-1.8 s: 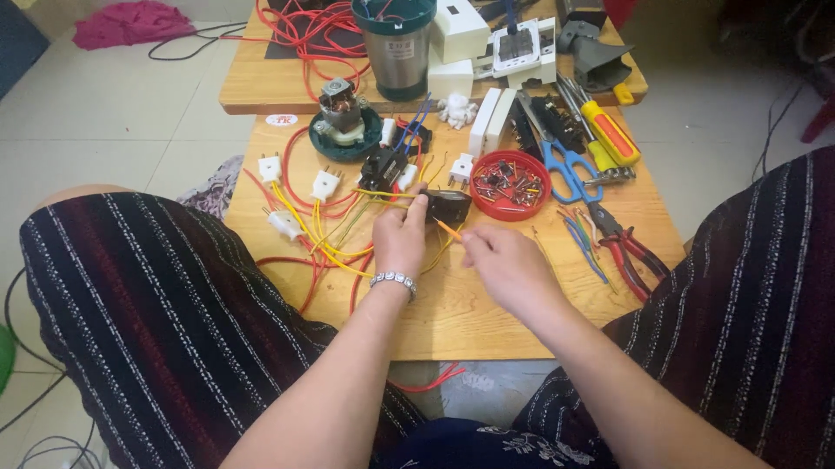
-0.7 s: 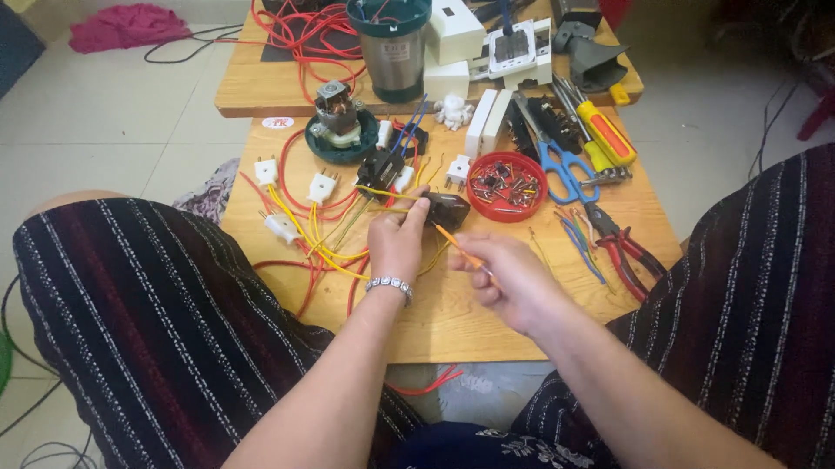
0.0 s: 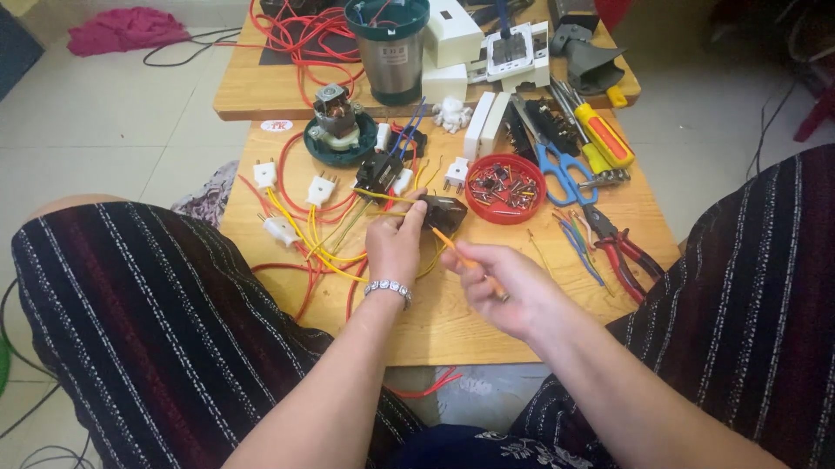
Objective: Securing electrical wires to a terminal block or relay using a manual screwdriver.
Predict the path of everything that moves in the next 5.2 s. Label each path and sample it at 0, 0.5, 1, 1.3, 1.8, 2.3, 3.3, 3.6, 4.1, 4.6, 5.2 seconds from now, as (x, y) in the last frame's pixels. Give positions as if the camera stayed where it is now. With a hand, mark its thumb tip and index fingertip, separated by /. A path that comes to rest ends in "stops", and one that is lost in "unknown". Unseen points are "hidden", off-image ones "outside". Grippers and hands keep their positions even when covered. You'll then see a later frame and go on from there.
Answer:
small orange tester screwdriver: (467, 262) (464, 256) (452, 235) (463, 255) (452, 239) (455, 253) (447, 244) (459, 257) (456, 258) (453, 230) (499, 245)
left hand: (429, 200)/(426, 206) (424, 203)/(427, 191) (421, 203)/(424, 188) (421, 203)/(425, 189) (417, 202)/(420, 190) (417, 201)/(419, 190) (420, 204)/(422, 192) (419, 203)/(421, 190) (421, 201)/(418, 199) (405, 199)/(402, 202) (426, 190)/(426, 209)
right hand: (455, 248)/(453, 249) (454, 240)/(452, 244) (457, 248)/(455, 240) (454, 246)/(453, 251) (456, 253)/(451, 242) (455, 244)/(449, 246) (446, 257)/(440, 241) (450, 242)/(443, 236) (448, 237)/(438, 242) (450, 243)/(455, 223) (479, 198)/(481, 218)

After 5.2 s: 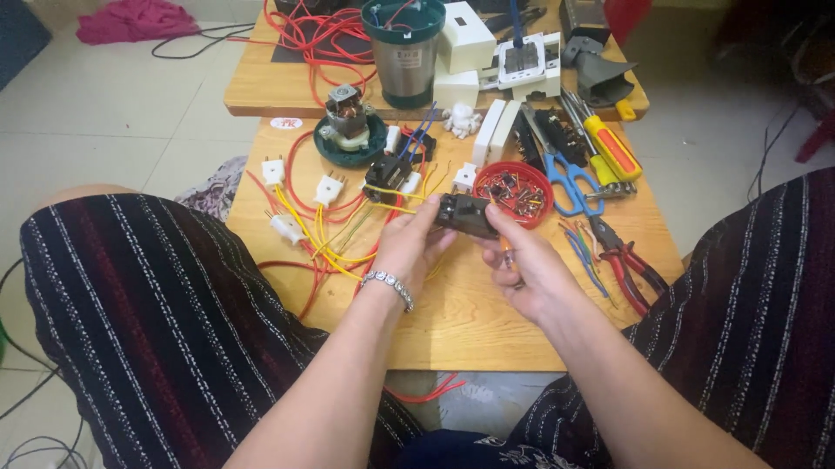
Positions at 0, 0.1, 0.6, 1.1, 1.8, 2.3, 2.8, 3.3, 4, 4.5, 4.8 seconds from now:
black terminal block with yellow wires: (466, 215) (467, 215) (469, 216) (469, 217) (475, 211) (470, 214) (457, 227) (445, 221) (446, 211) stops
small orange tester screwdriver: (506, 251) (508, 250) (507, 254) (504, 249) (510, 247) (505, 242) (489, 223) (491, 254) stops
left hand: (435, 194)/(433, 213) (433, 187)/(439, 203) (427, 198)/(441, 194) (439, 209)/(449, 215) (435, 209)/(430, 202) (430, 210)/(426, 207) (426, 217)/(422, 213) (412, 218)/(407, 214) stops
right hand: (489, 204)/(488, 225) (488, 202)/(489, 221) (492, 203)/(489, 225) (494, 203)/(493, 225) (501, 198)/(500, 218) (495, 203)/(495, 216) (475, 229)/(485, 229) (498, 225)/(498, 214) (634, 165)/(647, 157) (593, 182)/(626, 169) (615, 160)/(611, 165)

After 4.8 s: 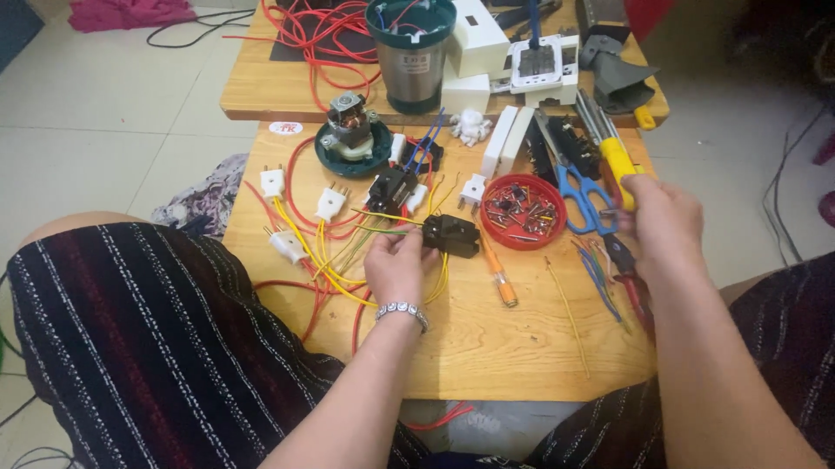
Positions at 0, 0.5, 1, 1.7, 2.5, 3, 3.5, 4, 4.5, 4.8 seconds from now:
black terminal block with yellow wires: (450, 236) (448, 237) (455, 247) (460, 247) (475, 247) (480, 248) (471, 254) (466, 255) (461, 258) (458, 251)
large yellow and red screwdriver: (616, 158) (572, 231) (523, 283) (511, 280) (526, 265) (531, 262) (517, 270) (516, 269) (511, 272) (499, 274)
left hand: (414, 235)/(413, 232) (417, 236)/(410, 229) (424, 239)/(414, 224) (429, 244)/(415, 239) (456, 259)/(436, 244) (476, 292)/(471, 295) (437, 289)/(435, 260) (436, 277)/(436, 254) (432, 286)/(431, 255) (430, 281)/(430, 253)
right hand: (632, 183)/(626, 187) (542, 220)/(543, 220) (489, 276)/(497, 257) (474, 274)/(491, 235) (491, 245)/(506, 235) (492, 245)/(508, 230) (479, 262)/(494, 238) (482, 261)/(496, 239) (473, 264)/(487, 241) (467, 272)/(488, 239)

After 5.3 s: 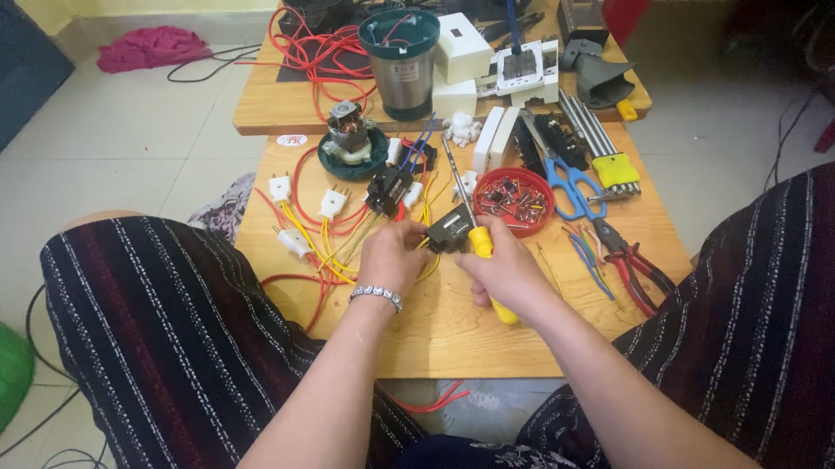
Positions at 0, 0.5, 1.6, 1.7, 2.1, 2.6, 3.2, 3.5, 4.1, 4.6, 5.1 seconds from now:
large yellow and red screwdriver: (483, 249) (516, 257) (549, 324) (546, 323) (540, 325) (539, 323) (548, 310) (549, 307) (537, 321) (541, 314) (528, 337)
left hand: (425, 261)/(425, 234) (427, 259)/(429, 229) (421, 253)/(424, 228) (422, 254)/(424, 228) (421, 252)/(425, 227) (421, 250)/(422, 225) (415, 250)/(419, 229) (417, 247)/(418, 225) (416, 245)/(416, 224) (411, 245)/(413, 227) (408, 248)/(413, 229)
right hand: (462, 261)/(477, 227) (501, 266)/(507, 233) (550, 342)/(531, 310) (550, 340)/(528, 308) (537, 338)/(516, 307) (530, 354)/(530, 305) (540, 316)/(544, 297) (539, 316)/(546, 297) (519, 325)/(523, 319) (534, 316)/(542, 305) (515, 318)/(504, 342)

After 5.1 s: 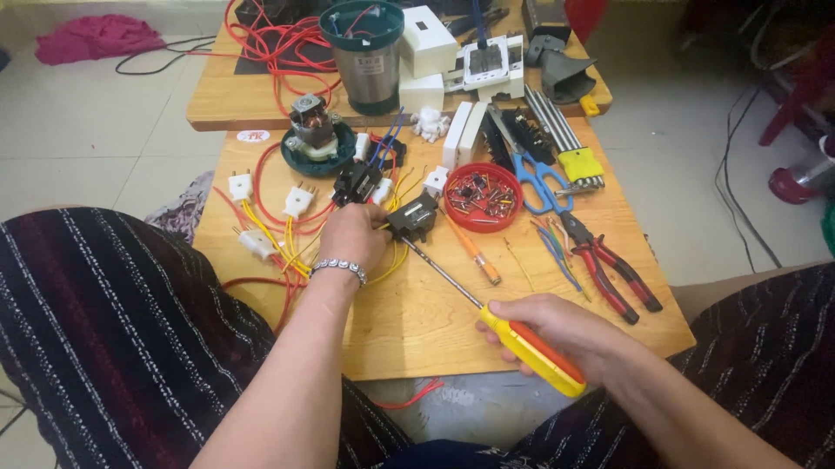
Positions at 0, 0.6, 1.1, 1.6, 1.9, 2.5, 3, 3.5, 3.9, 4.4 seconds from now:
large yellow and red screwdriver: (501, 324) (499, 314) (493, 316) (492, 323) (494, 310) (493, 323) (501, 305) (498, 307) (497, 315) (501, 306)
right hand: (488, 306)/(478, 331) (498, 319)/(495, 294) (494, 310)/(490, 318) (497, 318)/(486, 318) (510, 287)/(489, 300) (501, 315)/(481, 318) (508, 322)/(507, 304) (501, 333)/(497, 310) (502, 321)/(495, 322) (502, 326)/(497, 297)

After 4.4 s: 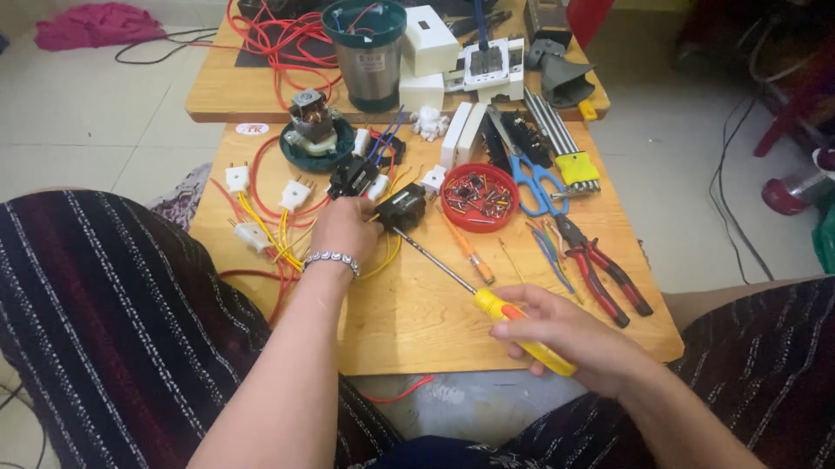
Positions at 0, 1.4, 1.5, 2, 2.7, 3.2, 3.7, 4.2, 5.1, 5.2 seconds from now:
large yellow and red screwdriver: (497, 309) (507, 309) (509, 310) (511, 312) (512, 306) (503, 304) (502, 306) (495, 311) (511, 277) (508, 280)
left hand: (374, 230)/(375, 214) (378, 236)/(384, 214) (380, 238)/(384, 218) (384, 240)/(391, 211) (391, 233)/(384, 209) (397, 239)/(393, 211) (396, 232)/(390, 216) (391, 234)/(387, 217) stops
right hand: (498, 329)/(494, 300) (512, 335)/(500, 309) (520, 330)/(506, 311) (519, 335)/(508, 307) (521, 329)/(507, 302) (509, 332)/(508, 296) (501, 324)/(503, 294) (496, 314)/(492, 303) (503, 299)/(505, 287) (499, 303)/(504, 291)

